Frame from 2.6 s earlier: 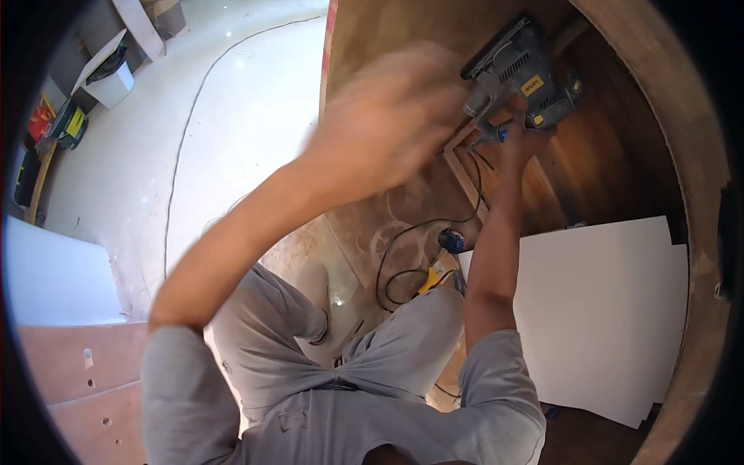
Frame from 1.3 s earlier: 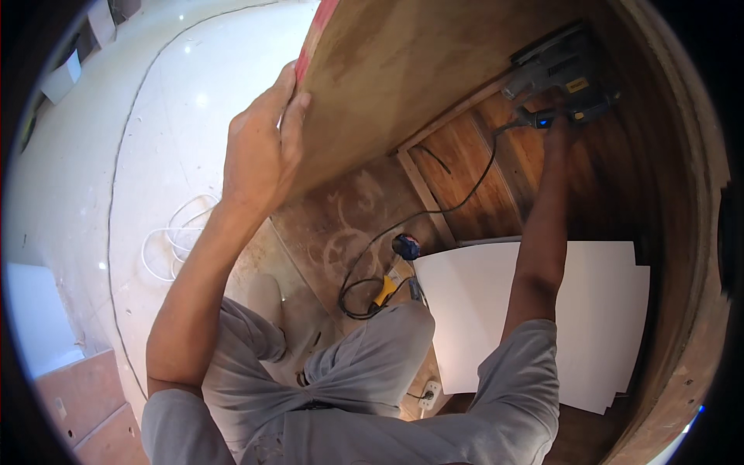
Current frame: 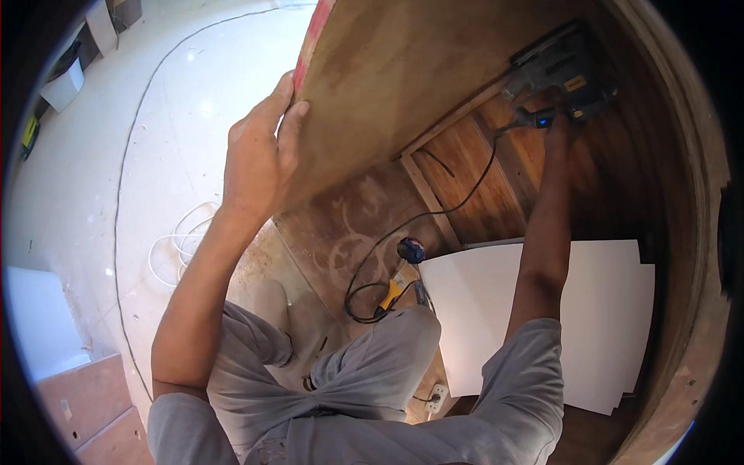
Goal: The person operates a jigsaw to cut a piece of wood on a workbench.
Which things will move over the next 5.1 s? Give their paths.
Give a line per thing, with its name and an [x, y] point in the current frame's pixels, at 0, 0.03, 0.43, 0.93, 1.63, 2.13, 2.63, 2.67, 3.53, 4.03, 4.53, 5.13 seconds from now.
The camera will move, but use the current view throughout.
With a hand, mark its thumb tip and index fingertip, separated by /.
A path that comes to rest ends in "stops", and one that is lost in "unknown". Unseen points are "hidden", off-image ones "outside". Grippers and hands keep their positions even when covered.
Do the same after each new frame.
gray corded electric sander: [563, 78] [563, 77] [566, 77] [570, 78] [565, 72] [562, 72] [549, 68] [550, 67] [514, 62] [522, 75] [550, 86] [511, 106]
left hand: [300, 104]/[292, 77] [301, 105]/[292, 78] [303, 106]/[293, 81] [305, 107]/[295, 79] [306, 106]/[297, 78] [313, 104]/[302, 76] [315, 101]/[308, 73] [315, 101]/[308, 73] [314, 100]/[303, 69] [308, 98]/[302, 66] [312, 100]/[305, 71] [308, 102]/[295, 75]
right hand: [555, 94]/[575, 95] [556, 95]/[576, 95] [561, 94]/[579, 95] [564, 96]/[580, 95] [560, 95]/[577, 93] [556, 97]/[567, 97] [548, 96]/[558, 98] [547, 95]/[557, 98] [530, 91]/[564, 98] [535, 89]/[560, 94] [548, 106]/[559, 106] [509, 128]/[527, 130]

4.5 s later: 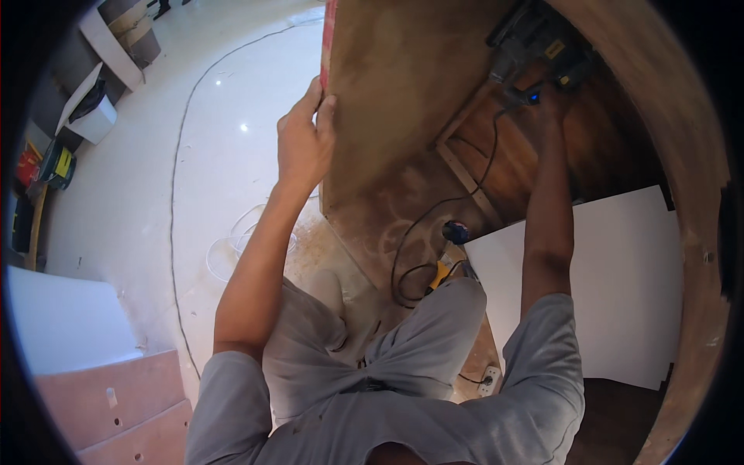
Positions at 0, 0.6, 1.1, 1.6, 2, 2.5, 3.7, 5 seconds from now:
gray corded electric sander: [541, 51] [513, 79] [505, 89] [535, 52] [532, 53] [509, 76] [518, 60] [498, 91]
left hand: [329, 97]/[319, 78] [326, 100]/[313, 82] [323, 103]/[314, 83] [323, 103]/[313, 81] [321, 102]/[310, 82] [322, 102]/[310, 82] [514, 123]/[514, 104] [447, 203]/[456, 183]
right hand: [543, 71]/[555, 68] [515, 100]/[533, 98] [502, 106]/[520, 102] [543, 75]/[554, 71] [535, 73]/[549, 69] [510, 98]/[528, 95] [517, 84]/[532, 80] [526, 87]/[545, 89]

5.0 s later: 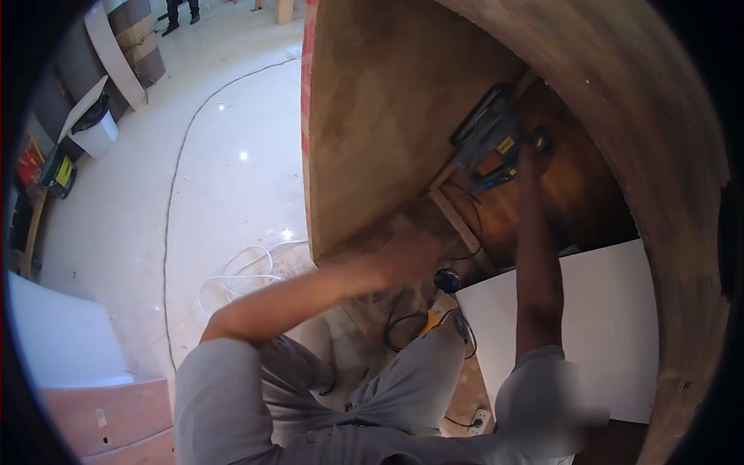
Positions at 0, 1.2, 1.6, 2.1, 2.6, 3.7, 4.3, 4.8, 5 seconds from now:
gray corded electric sander: [496, 135] [502, 117] [504, 112] [496, 121] [520, 100] [525, 94] [481, 126] [475, 133] [467, 138]
left hand: [438, 261]/[449, 238] [520, 134]/[532, 116] [524, 120]/[533, 105] [508, 133]/[520, 118] [539, 103]/[547, 85] [540, 112]/[550, 95] [492, 123]/[505, 104] [497, 98]/[515, 69] [484, 114]/[503, 85]
right hand: [525, 131]/[545, 131] [533, 128]/[551, 124] [531, 121]/[550, 112] [523, 133]/[544, 124] [548, 99]/[565, 91] [563, 97]/[578, 90] [503, 122]/[531, 114] [507, 83]/[535, 71] [501, 100]/[536, 86]

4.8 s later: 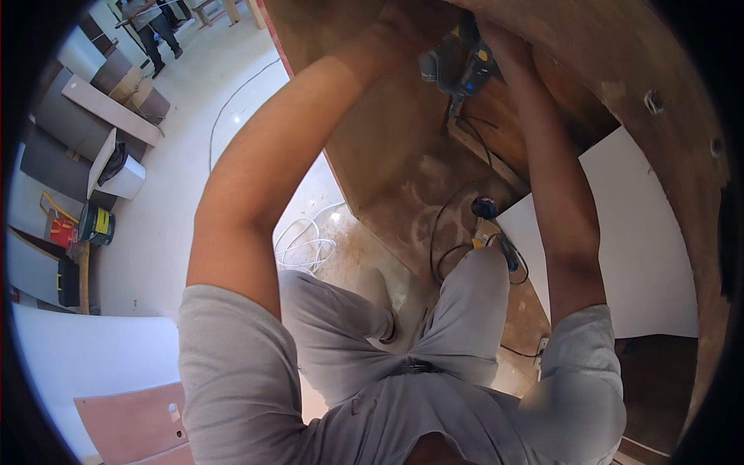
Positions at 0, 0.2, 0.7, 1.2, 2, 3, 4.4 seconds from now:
gray corded electric sander: [458, 52] [450, 57] [428, 77] [391, 58] [373, 63] [466, 60] [504, 28]
left hand: [459, 16]/outside [457, 33]/[460, 5] [425, 84]/[438, 61] [386, 65]/[394, 27] [377, 68]/[371, 23] [480, 42]/[487, 24] [517, 30]/[522, 14]
right hand: [469, 4]/outside [464, 17]/outside [446, 73]/[479, 49] [403, 43]/[450, 10] [392, 40]/[439, 1] [495, 34]/[509, 26] [532, 24]/[542, 12]

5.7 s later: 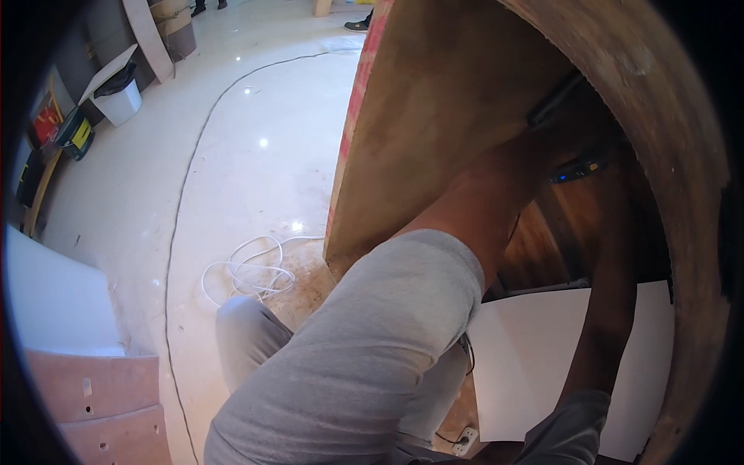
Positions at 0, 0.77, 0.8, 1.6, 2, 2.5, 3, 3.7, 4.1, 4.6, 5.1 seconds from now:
gray corded electric sander: [572, 128] [503, 174] [499, 177] [502, 170] [479, 179] [455, 173] [478, 187] [469, 192] [476, 191] [474, 192] [470, 198]
left hand: [594, 133]/[605, 117] [515, 189]/[531, 176] [510, 191]/[527, 177] [512, 137]/[536, 119] [497, 162]/[522, 149] [462, 199]/[486, 182] [457, 236]/[468, 216] [457, 240]/[469, 219] [447, 238]/[457, 219] [453, 241]/[463, 223] [443, 243]/[455, 224]
right hand: [608, 142]/[616, 130] [527, 179]/[544, 175] [520, 182]/[537, 180] [538, 150]/[565, 139] [467, 196]/[490, 196] [443, 203]/[460, 201] [471, 203]/[471, 202] [471, 212]/[469, 208] [463, 209]/[463, 204] [471, 215]/[471, 208] [464, 216]/[462, 213]

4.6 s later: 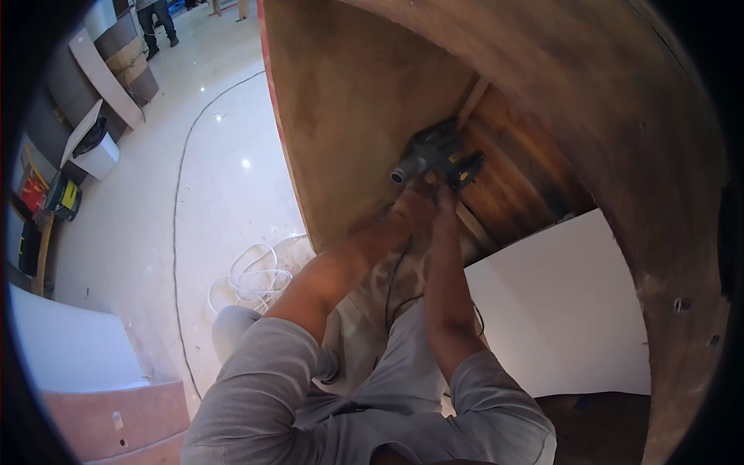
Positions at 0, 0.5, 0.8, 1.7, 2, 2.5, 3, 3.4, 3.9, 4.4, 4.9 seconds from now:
gray corded electric sander: [438, 155] [435, 160] [437, 146] [430, 169] [430, 164] [397, 153] [434, 159] [433, 121] [428, 125] [460, 119] [435, 159]
left hand: [429, 205]/[434, 186] [418, 208]/[426, 188] [428, 200]/[437, 180] [425, 205]/[427, 195] [426, 195]/[430, 183] [415, 182]/[421, 176] [449, 131]/[458, 124] [460, 135]/[471, 123] [364, 225]/[380, 200] [327, 244]/[330, 216] [330, 282]/[337, 253]
right hand: [442, 178]/[441, 171] [434, 179]/[432, 177] [441, 170]/[440, 168] [435, 186]/[426, 176] [438, 173]/[432, 165] [422, 204]/[435, 195] [423, 175]/[465, 162] [429, 153]/[466, 151] [428, 141]/[464, 144] [460, 137]/[488, 131] [443, 170]/[464, 159]

